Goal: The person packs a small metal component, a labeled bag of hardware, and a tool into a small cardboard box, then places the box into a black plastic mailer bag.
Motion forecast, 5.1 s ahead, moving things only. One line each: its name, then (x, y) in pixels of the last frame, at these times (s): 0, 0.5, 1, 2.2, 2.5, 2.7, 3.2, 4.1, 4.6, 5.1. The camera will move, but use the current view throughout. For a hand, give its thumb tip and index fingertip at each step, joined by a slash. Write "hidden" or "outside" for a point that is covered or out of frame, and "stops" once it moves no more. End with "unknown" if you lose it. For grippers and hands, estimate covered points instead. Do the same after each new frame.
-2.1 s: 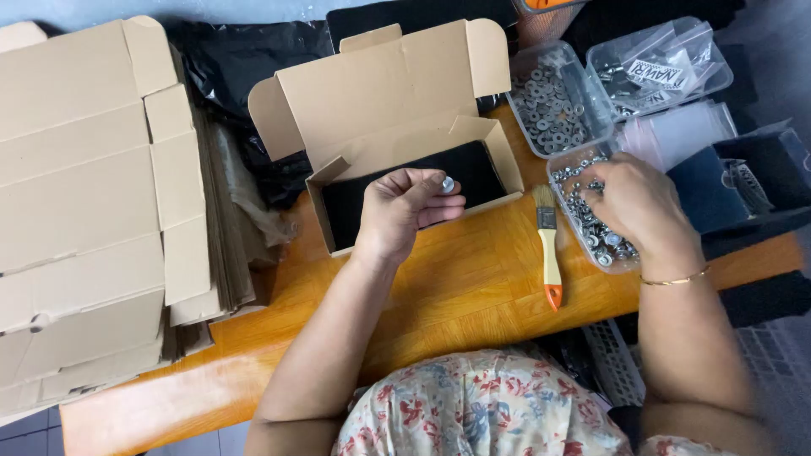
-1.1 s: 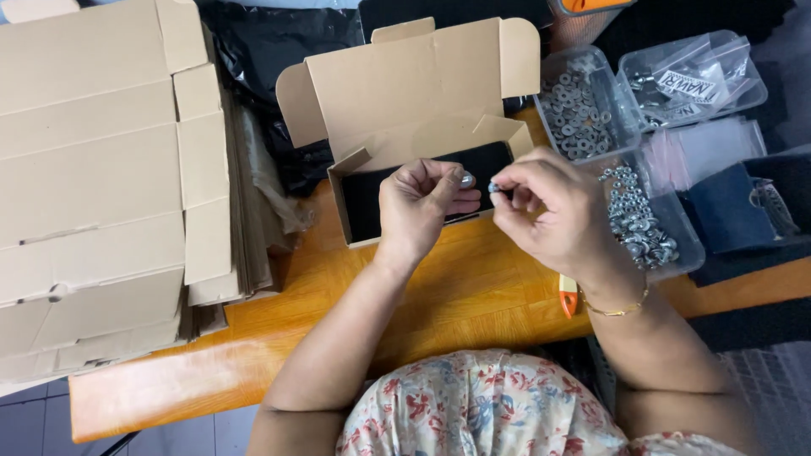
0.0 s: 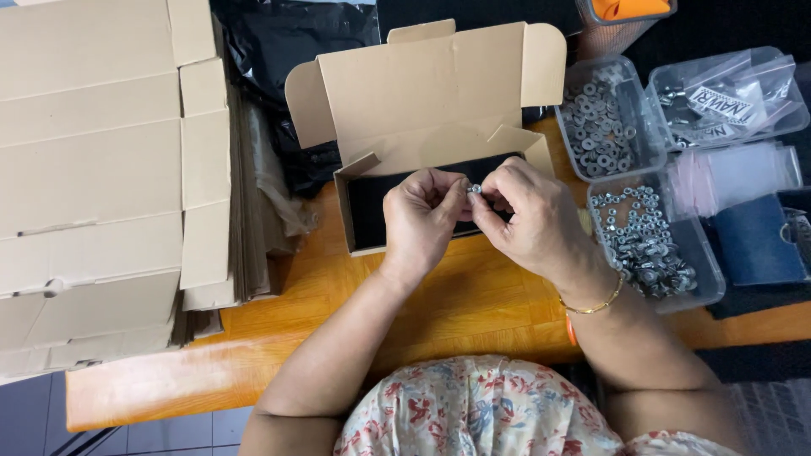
silver bolt with washer: (470, 189) (475, 200) (476, 197) (354, 132) (400, 152) (416, 158) (456, 180) (457, 186) stops
small silver nut: (476, 189) (480, 202) (482, 195) (456, 286) (457, 261) (458, 242) (460, 186) (461, 187) hidden hidden
left hand: (465, 185)/(471, 185) (473, 194)/(477, 194) (469, 193)/(474, 190) (342, 124)/(343, 126) (391, 140)/(392, 146) (409, 143)/(412, 145) (456, 170)/(456, 171) (452, 181)/(458, 181) (457, 182)/(462, 180) (462, 183)/(464, 183)
right hand: (473, 190)/(485, 195) (480, 201)/(477, 202) (480, 196)/(485, 193) (471, 216)/(476, 209) (470, 303)/(473, 299) (469, 293)/(462, 294) (460, 183)/(461, 180) (462, 187)/(471, 186) (465, 191)/(454, 185) (463, 191)/(469, 191)

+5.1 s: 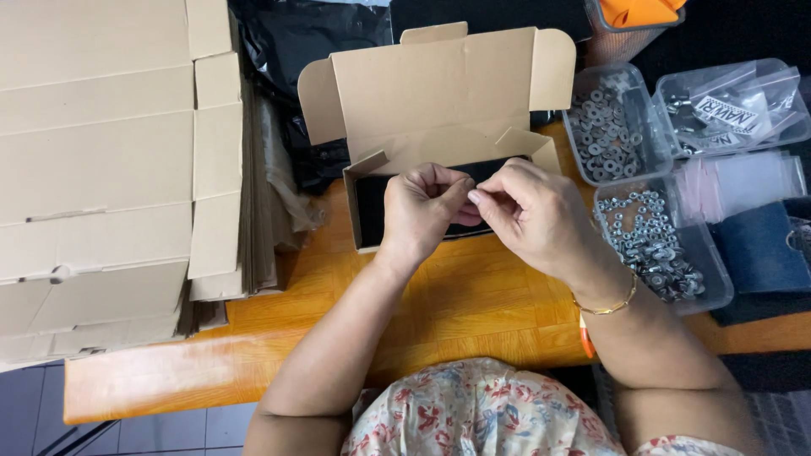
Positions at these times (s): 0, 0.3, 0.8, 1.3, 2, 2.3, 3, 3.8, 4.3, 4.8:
silver bolt with washer: (467, 187) (467, 186) (467, 185) (471, 188) (481, 176) (492, 173) (486, 177) (491, 181) (483, 184) (483, 186)
small silver nut: hidden hidden (470, 185) (475, 188) (488, 173) (501, 167) (492, 178) (488, 181) stops
left hand: (471, 183)/(474, 183) (469, 180)/(471, 182) (462, 175)/(464, 177) (466, 178)/(468, 179) (461, 162)/(473, 167) (479, 179)/(487, 180) (473, 176)/(484, 177) (482, 176)/(487, 193) (475, 177)/(481, 192) (482, 179)/(488, 191)
right hand: (474, 189)/(480, 190) (474, 190)/(479, 191) (472, 191)/(480, 186) (472, 192)/(473, 183) (490, 173)/(487, 165) (508, 167)/(505, 157) (494, 177)/(495, 169) (500, 169)/(497, 172) (484, 187)/(488, 174) (486, 185)/(483, 171)

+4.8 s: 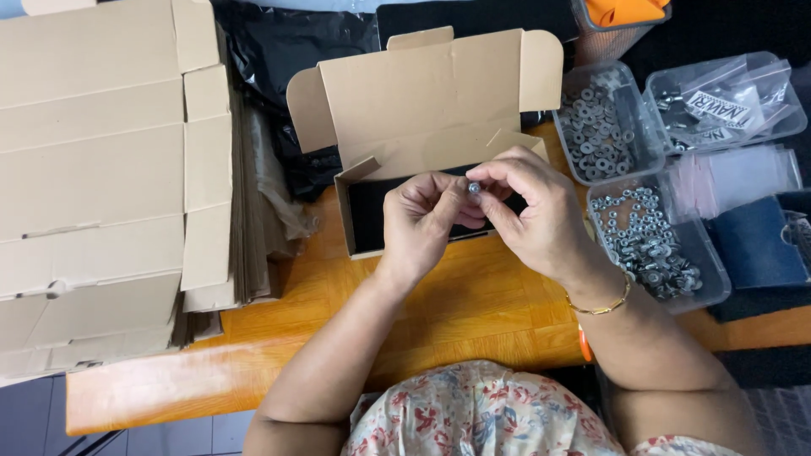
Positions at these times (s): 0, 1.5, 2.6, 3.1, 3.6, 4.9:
left hand: (471, 182)/(478, 193) (457, 182)/(466, 194) stops

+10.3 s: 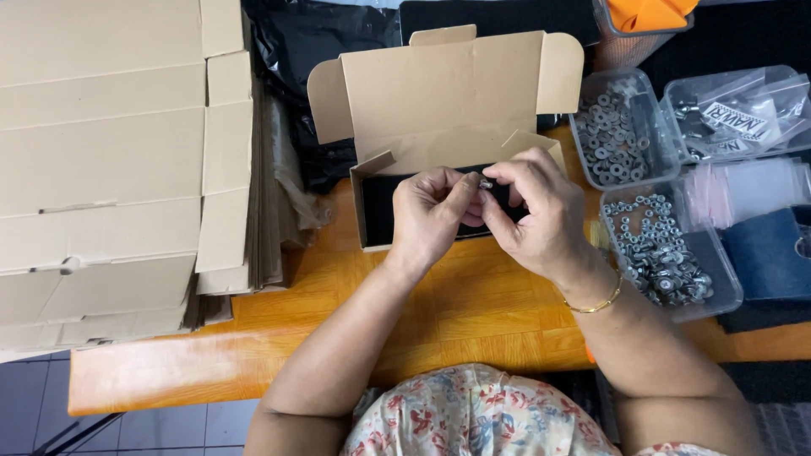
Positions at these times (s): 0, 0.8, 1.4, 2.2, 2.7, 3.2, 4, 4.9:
right hand: (480, 187)/(487, 174) (482, 184)/(492, 174) (487, 186)/(487, 180) (485, 184)/(488, 178) (487, 184)/(490, 181) (488, 182)/(493, 179) (490, 180)/(491, 177) (493, 176)/(496, 173)

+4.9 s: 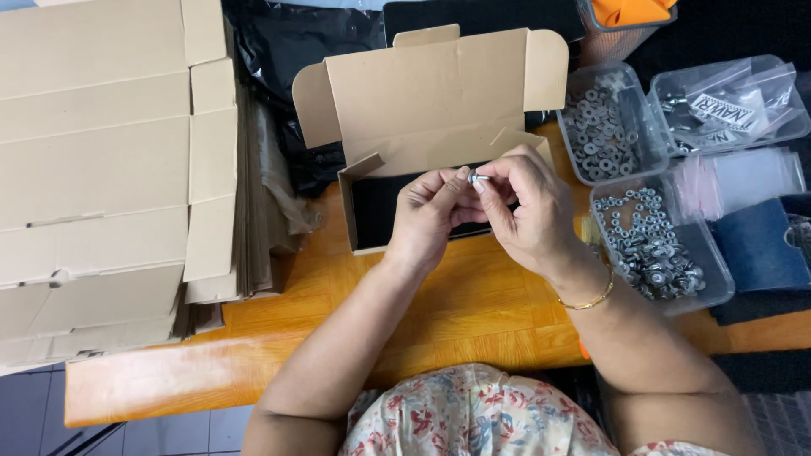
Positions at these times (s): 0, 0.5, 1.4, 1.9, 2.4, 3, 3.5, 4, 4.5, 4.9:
silver bolt with washer: (475, 177) (476, 172) (457, 197) (455, 200) (451, 204) (451, 204) (451, 204) (451, 204) (451, 204) hidden
small silver nut: (478, 179) (479, 173) (457, 197) (455, 200) (451, 204) (451, 204) (451, 204) (451, 204) (451, 204) hidden
small clear zip bag: hidden hidden hidden hidden hidden hidden hidden (732, 184) (729, 160) (483, 255)
left hand: (467, 170)/(476, 183) (456, 156)/(466, 169) (444, 202)/(447, 200) (456, 197)/(444, 178) (448, 166)/(449, 174) (450, 162)/(450, 169) (446, 163)/(449, 168) (453, 161)/(452, 170) (457, 165)/(457, 174) (486, 262)/(501, 201)
right hand: (479, 175)/(482, 172) (485, 171)/(483, 168) (490, 172)/(479, 169) (500, 182)/(491, 178) (666, 149)/(660, 148) (684, 190)/(736, 172) (741, 168)/(746, 169) (715, 164)/(747, 166) (739, 127)/(762, 138) (498, 237)/(502, 242)

